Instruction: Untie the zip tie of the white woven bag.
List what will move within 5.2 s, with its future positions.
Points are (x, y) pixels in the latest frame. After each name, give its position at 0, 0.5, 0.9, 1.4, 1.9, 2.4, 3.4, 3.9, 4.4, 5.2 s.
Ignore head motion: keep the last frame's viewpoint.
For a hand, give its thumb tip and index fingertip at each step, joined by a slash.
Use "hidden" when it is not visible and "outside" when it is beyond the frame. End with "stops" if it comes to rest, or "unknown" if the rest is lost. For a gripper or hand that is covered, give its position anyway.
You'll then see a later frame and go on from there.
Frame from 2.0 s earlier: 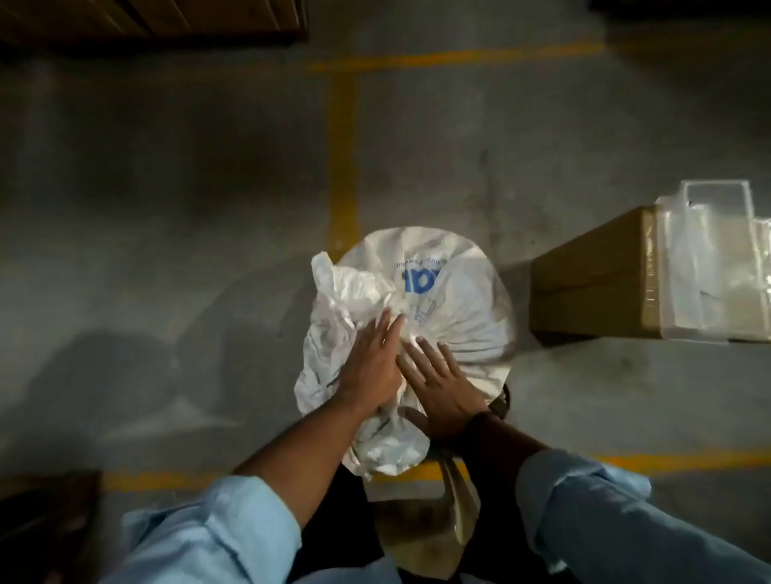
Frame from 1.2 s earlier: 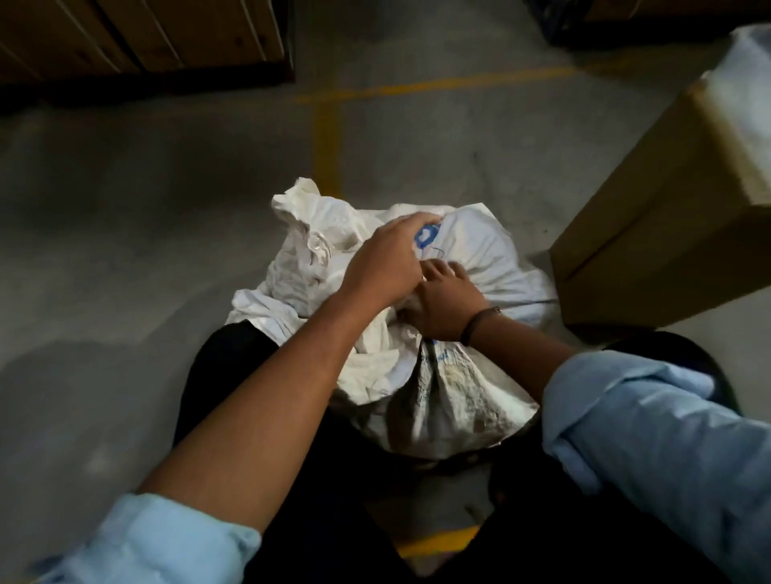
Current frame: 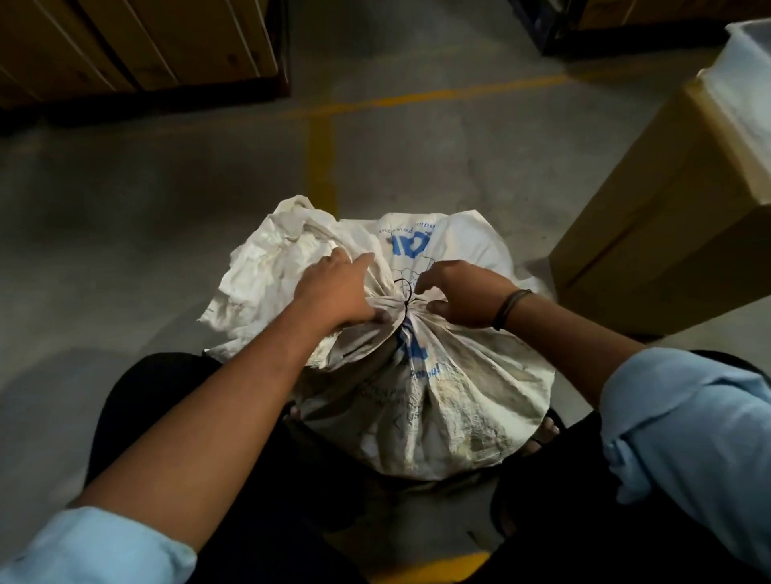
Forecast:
white woven bag: (392, 331) (386, 326) (386, 329) (391, 329) (389, 326) (386, 293) (413, 307) stops
black zip tie: (406, 299) (406, 301) (407, 303) (412, 288) hidden hidden (418, 292) (422, 287) (421, 292) (417, 297)
left hand: (391, 318)/(370, 252) (401, 323)/(395, 276) (411, 330)/(394, 290) (401, 321)/(398, 267) (399, 323)/(392, 318) (402, 286)/(386, 213) (409, 304)/(410, 287) (417, 299)/(404, 286) (418, 287)/(399, 288) (410, 302)/(394, 295)
right hand: (428, 306)/(416, 292) (411, 302)/(396, 292) (424, 298)/(428, 299) (427, 263)/(429, 268) (396, 314)/(387, 285) (385, 276)/(413, 267) (429, 287)/(433, 287) (431, 271)/(441, 278) (441, 279)/(421, 287) (435, 285)/(421, 293)

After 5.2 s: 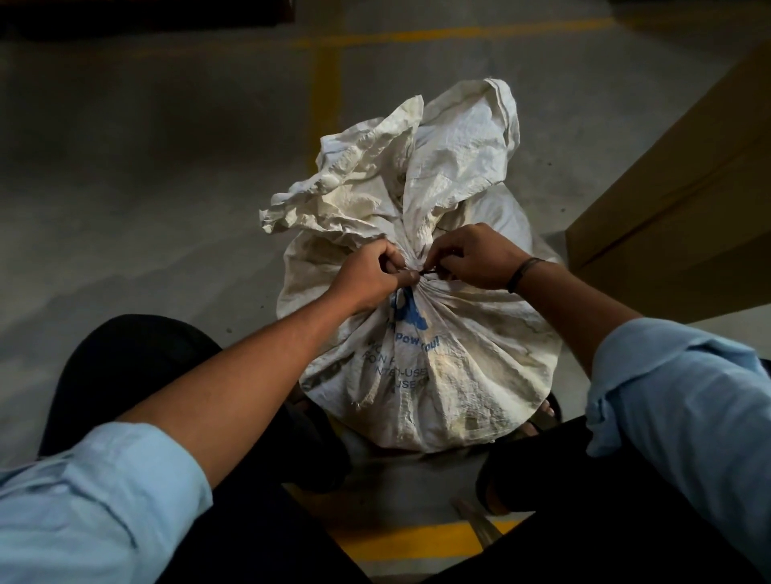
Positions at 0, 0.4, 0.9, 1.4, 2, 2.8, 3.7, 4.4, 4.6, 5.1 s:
left hand: (416, 277)/(399, 268) (418, 275)/(397, 266) (418, 281)/(401, 272) (428, 275)/(402, 272) (421, 277)/(398, 273) (417, 282)/(391, 277) (419, 281)/(390, 269) (418, 283)/(383, 273) stops
right hand: (446, 261)/(430, 269) (433, 269)/(427, 268) (454, 268)/(429, 275) (449, 271)/(428, 275) (450, 274)/(427, 276) (447, 270)/(427, 270) (456, 267)/(424, 277) (447, 274)/(422, 278) stops

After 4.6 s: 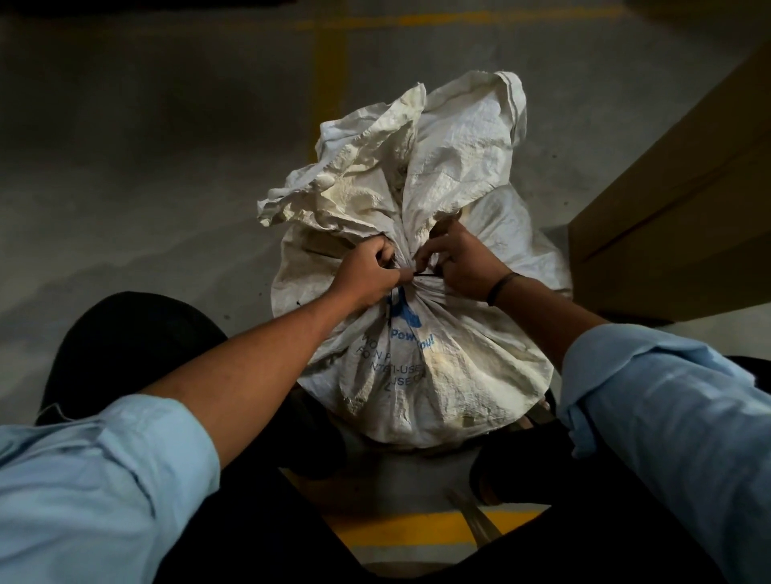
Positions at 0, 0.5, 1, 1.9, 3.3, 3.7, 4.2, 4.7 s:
black zip tie: (424, 275) (424, 273) (423, 274) (428, 270) (423, 268) (427, 267) (433, 270) (462, 256)
right hand: (452, 264)/(423, 268) (453, 263)/(424, 265) (450, 269)/(429, 270) (451, 259)/(436, 265) (434, 268)/(426, 262) (433, 269)/(427, 265) (456, 275)/(449, 277) (433, 212)/(469, 227)

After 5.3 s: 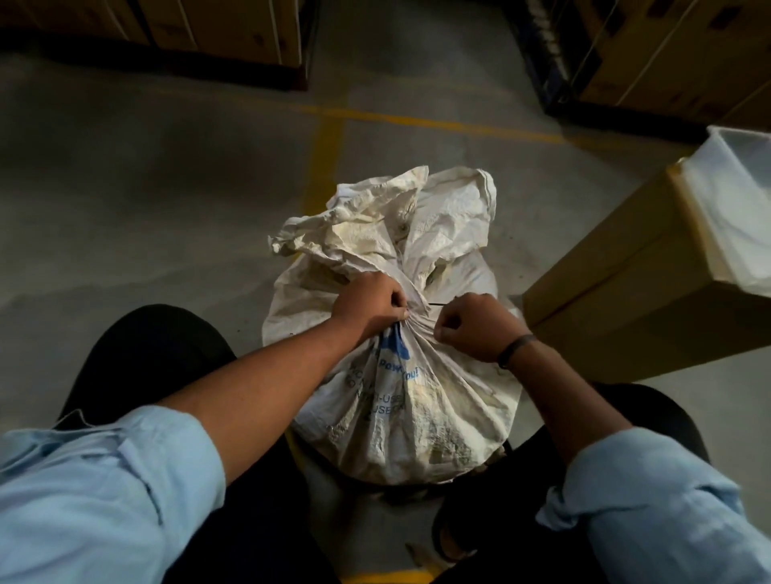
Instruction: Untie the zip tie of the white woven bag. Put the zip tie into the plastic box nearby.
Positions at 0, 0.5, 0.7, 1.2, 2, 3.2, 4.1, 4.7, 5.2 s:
white woven bag: (395, 331) (398, 326) (395, 324) (403, 331) (403, 331) (403, 331) (403, 331) (383, 319) (386, 319)
black zip tie: (434, 305) (413, 302) (413, 292) (422, 282) (492, 210) outside outside hidden hidden
left hand: (408, 314)/(406, 308) (403, 303)/(405, 296) (405, 297)/(407, 289) (429, 272)/(426, 270) (443, 168)/(447, 176) outside (523, 180)/(534, 165) (346, 168)/(350, 164) (365, 176)/(358, 180)
right hand: (440, 330)/(439, 335) (425, 312)/(417, 310) (422, 300)/(418, 301) (420, 289)/(420, 295) (493, 254)/(495, 268) outside (610, 159)/(599, 152) (390, 198)/(373, 159) (376, 167)/(377, 166)

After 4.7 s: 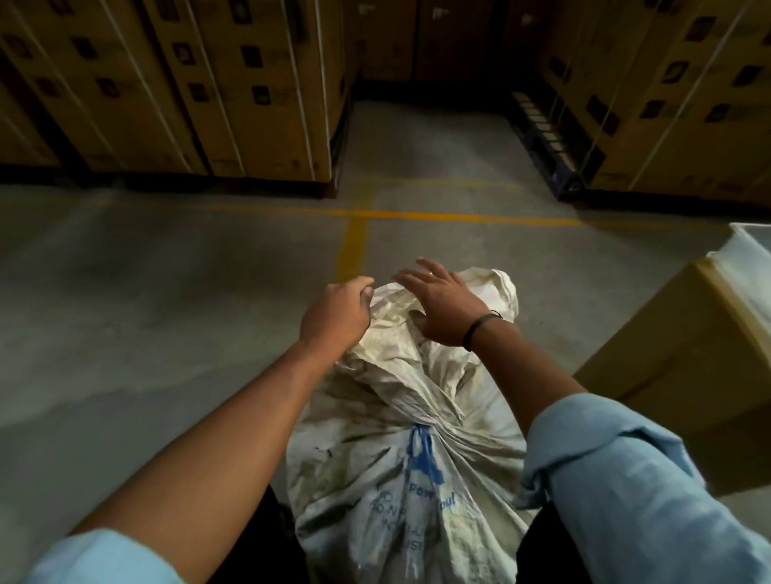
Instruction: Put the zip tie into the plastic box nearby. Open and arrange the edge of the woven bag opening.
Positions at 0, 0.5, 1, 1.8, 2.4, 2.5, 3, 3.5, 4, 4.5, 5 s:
white woven bag: (412, 427) (415, 428) (425, 427) (435, 434) (432, 441) (432, 440) (429, 440) (430, 435) (433, 443) stops
left hand: (370, 288)/(373, 282) (387, 296)/(381, 298) (412, 322)/(408, 307) (443, 282)/(431, 264) (392, 305)/(414, 307) (406, 313)/(426, 303) (404, 326)/(406, 302) (418, 307)/(427, 303) (460, 316)/(463, 316) (445, 365)/(434, 332) (454, 380)/(468, 333)
right hand: (412, 312)/(395, 276) (398, 286)/(399, 285) (416, 308)/(407, 301) (451, 284)/(454, 278) (422, 315)/(428, 284) (432, 307)/(436, 294) (412, 337)/(418, 313) (489, 322)/(517, 292) (488, 364)/(505, 357) (458, 349)/(424, 320) (484, 366)/(499, 358)

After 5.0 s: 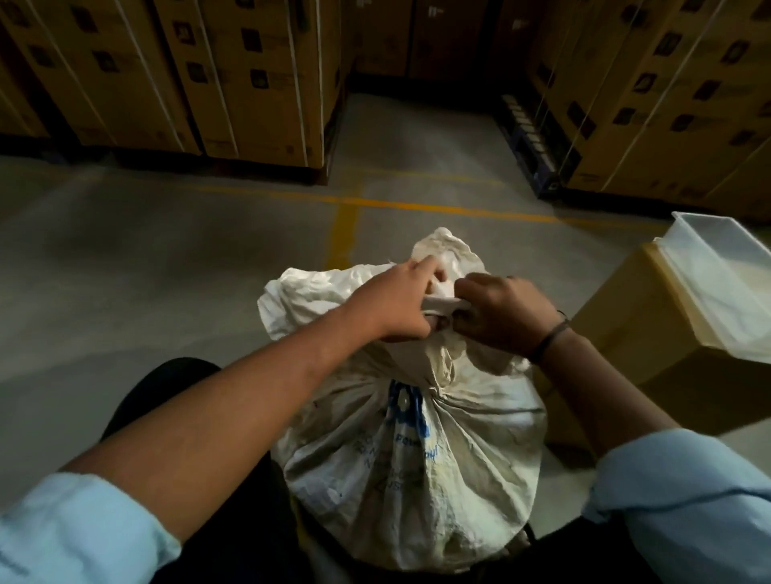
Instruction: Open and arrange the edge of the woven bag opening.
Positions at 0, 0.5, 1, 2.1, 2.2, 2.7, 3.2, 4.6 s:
white woven bag: (407, 397) (417, 394) (424, 396) (429, 398) (430, 396) (432, 393) (425, 396) (423, 394)
left hand: (430, 323)/(444, 285) (450, 329)/(459, 300) (434, 324)/(444, 305) (468, 320)/(475, 309) (481, 332)/(485, 322) (446, 373)/(434, 339) (457, 357)/(476, 332) (441, 350)/(415, 332)
right hand: (456, 311)/(468, 305) (475, 319)/(465, 276) (456, 330)/(450, 305) (486, 356)/(477, 297) (481, 368)/(470, 293) (494, 326)/(480, 301) (479, 383)/(468, 332) (473, 330)/(457, 295)

